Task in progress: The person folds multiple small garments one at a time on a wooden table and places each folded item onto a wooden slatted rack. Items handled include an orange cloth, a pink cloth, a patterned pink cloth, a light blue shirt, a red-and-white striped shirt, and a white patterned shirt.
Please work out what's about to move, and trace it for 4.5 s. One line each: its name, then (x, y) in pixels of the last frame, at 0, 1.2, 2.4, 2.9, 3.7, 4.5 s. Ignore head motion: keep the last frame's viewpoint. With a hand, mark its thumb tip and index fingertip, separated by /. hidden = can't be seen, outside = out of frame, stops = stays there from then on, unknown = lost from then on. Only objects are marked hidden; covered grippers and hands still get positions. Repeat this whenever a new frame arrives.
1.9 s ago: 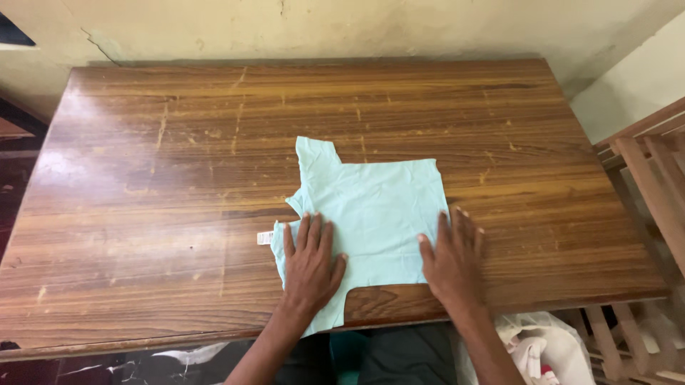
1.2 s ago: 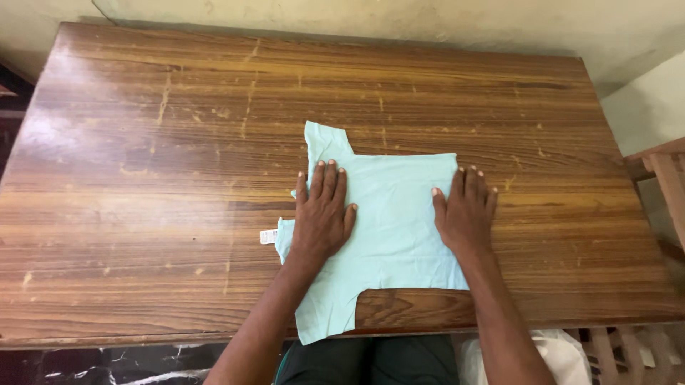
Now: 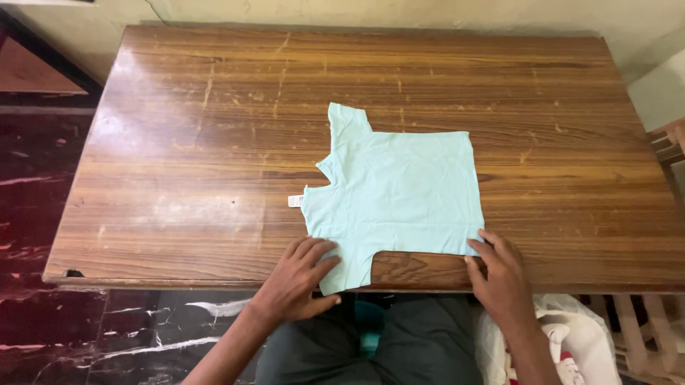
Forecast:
light blue shirt: (394, 192) (401, 204) (389, 201) stops
left hand: (337, 297)/(337, 258) (335, 206)/(322, 179) (367, 226)/(357, 189) (367, 217)/(362, 182) (377, 203)/(369, 170) (376, 205)/(366, 172)
right hand: (467, 258)/(470, 240) (477, 227)/(487, 209) (431, 227)/(458, 197) (377, 224)/(394, 192) (388, 215)/(409, 186) (409, 222)/(434, 191)

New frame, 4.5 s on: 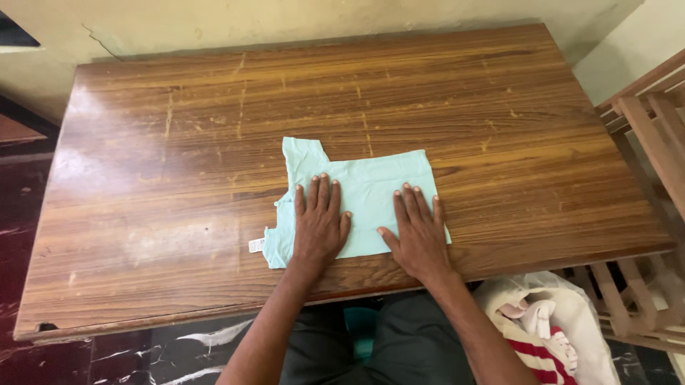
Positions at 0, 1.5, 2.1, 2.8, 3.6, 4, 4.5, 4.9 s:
light blue shirt: (359, 207) (358, 224) (355, 226) (349, 224) (345, 218) stops
left hand: (348, 213)/(334, 182) (297, 221)/(297, 212) (307, 194)/(298, 178) (270, 186)/(262, 182) (270, 188)/(267, 189) (323, 206)/(308, 178) (321, 208)/(305, 180) (319, 209)/(303, 179)
right hand: (384, 225)/(404, 191) (428, 200)/(428, 193) (374, 217)/(375, 196) (371, 218)/(372, 197) (373, 216)/(373, 194) (323, 219)/(327, 191) (402, 198)/(427, 173) (345, 220)/(364, 185)

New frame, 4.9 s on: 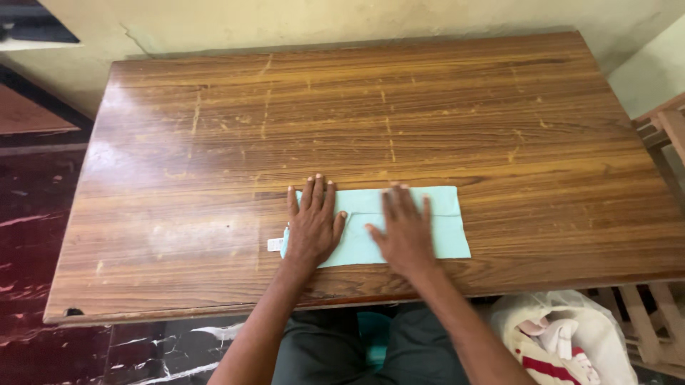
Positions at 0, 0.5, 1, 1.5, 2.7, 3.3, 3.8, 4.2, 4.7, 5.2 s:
light blue shirt: (375, 226) (375, 226) (380, 199) (340, 209) (359, 201) (381, 208) (382, 192) (386, 181) (386, 188) (571, 194)
left hand: (344, 211)/(329, 181) (348, 193)/(333, 165) (346, 180)/(331, 154) (302, 160)/(308, 143) (341, 215)/(348, 197) (352, 195)/(358, 169) (361, 179)/(356, 154) (368, 181)/(347, 166) (364, 196)/(350, 182) (521, 188)/(520, 162)
right hand: (369, 223)/(389, 189) (439, 194)/(462, 175) (435, 170)/(447, 164) (348, 167)/(356, 145) (377, 180)/(377, 171) (366, 198)/(373, 173) (391, 179)/(410, 150) (395, 190)/(424, 179) (404, 193)/(414, 186) (586, 207)/(605, 193)

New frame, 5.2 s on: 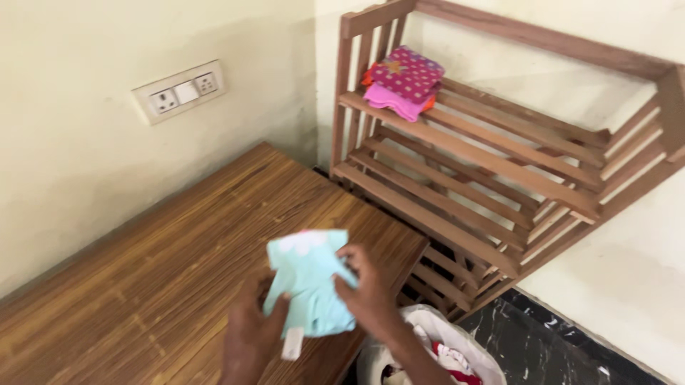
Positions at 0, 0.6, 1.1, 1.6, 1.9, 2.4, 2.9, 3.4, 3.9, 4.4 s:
light blue shirt: (312, 281) (490, 147) (560, 148) (564, 156) (564, 156) hidden hidden hidden hidden hidden
red-and-white striped shirt: (460, 378) (460, 378) (460, 378) (460, 378) (460, 378) (460, 378) (451, 383) (454, 382) (437, 376) (434, 365)
left hand: (288, 295)/(276, 273) (453, 149)/(450, 126) (516, 151)/(521, 130) (512, 186)/(518, 163) (501, 248)/(508, 212) (433, 359)/(439, 346) outside outside outside/(429, 351) (424, 357)/(420, 334)
right hand: (334, 277)/(340, 257) (511, 149)/(530, 120) (586, 152)/(621, 111) (522, 188)/(554, 168) (511, 222)/(541, 192) (464, 331)/(465, 317) outside outside (438, 371)/(441, 359) (440, 372)/(448, 345)

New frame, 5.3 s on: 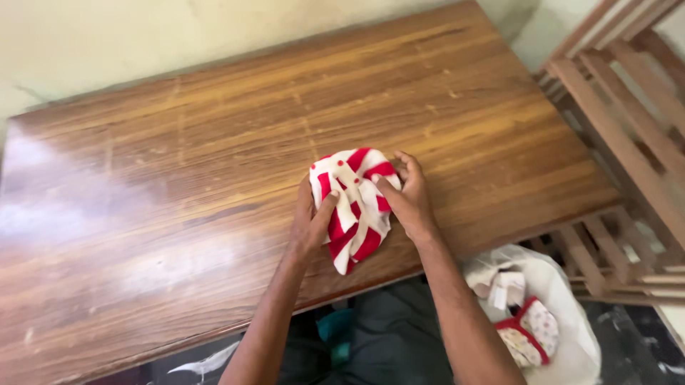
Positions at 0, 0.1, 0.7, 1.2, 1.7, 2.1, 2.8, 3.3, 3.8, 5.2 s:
red-and-white striped shirt: (353, 205) (332, 199) (286, 189) (289, 178) (286, 202) (283, 209) (278, 196) (255, 196) (272, 206) (237, 194)
left hand: (336, 192)/(321, 167) (316, 192)/(295, 168) (341, 223)/(330, 188) (316, 181)/(316, 168) (273, 154)/(285, 154) (243, 171)/(253, 166) (238, 187)/(245, 183) (245, 202)/(227, 185) (240, 211)/(211, 193) (257, 218)/(247, 201)
right hand: (377, 176)/(394, 152) (367, 179)/(385, 150) (348, 192)/(360, 186) (351, 186)/(344, 181) (331, 189)/(334, 181) (363, 162)/(364, 159) (339, 126)/(341, 109) (317, 201)/(330, 184) (378, 193)/(380, 180) (289, 80)/(288, 74)

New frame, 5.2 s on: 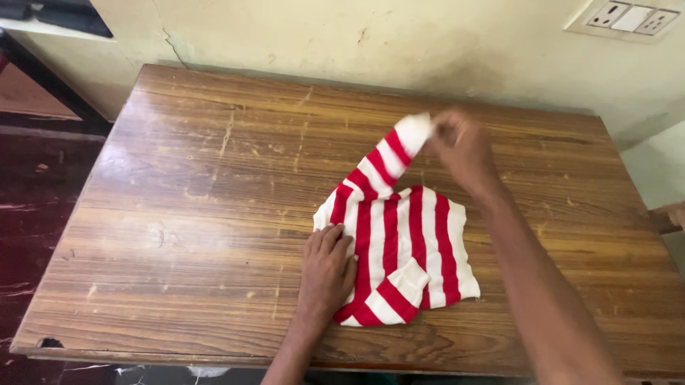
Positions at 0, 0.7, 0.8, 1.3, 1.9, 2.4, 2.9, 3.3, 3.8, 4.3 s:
red-and-white striped shirt: (396, 248) (387, 250) (383, 249) (385, 251) (383, 240) (391, 224) (396, 232) (386, 206) (392, 174) (391, 177)
left hand: (354, 257)/(350, 237) (352, 266)/(346, 243) (351, 268)/(343, 244) (351, 270)/(341, 244) (354, 264)/(343, 234) (360, 236)/(349, 203) (355, 239)/(348, 207) (353, 226)/(341, 190) (357, 193)/(346, 162) (348, 200)/(346, 181)
right hand: (436, 140)/(436, 134) (384, 199)/(388, 182) (375, 194)/(377, 175) (355, 154)/(367, 126) (390, 176)/(395, 157) (395, 262)/(394, 241) (373, 322)/(377, 308) (380, 241)/(391, 211) (341, 249)/(358, 211) (391, 317)/(396, 283)

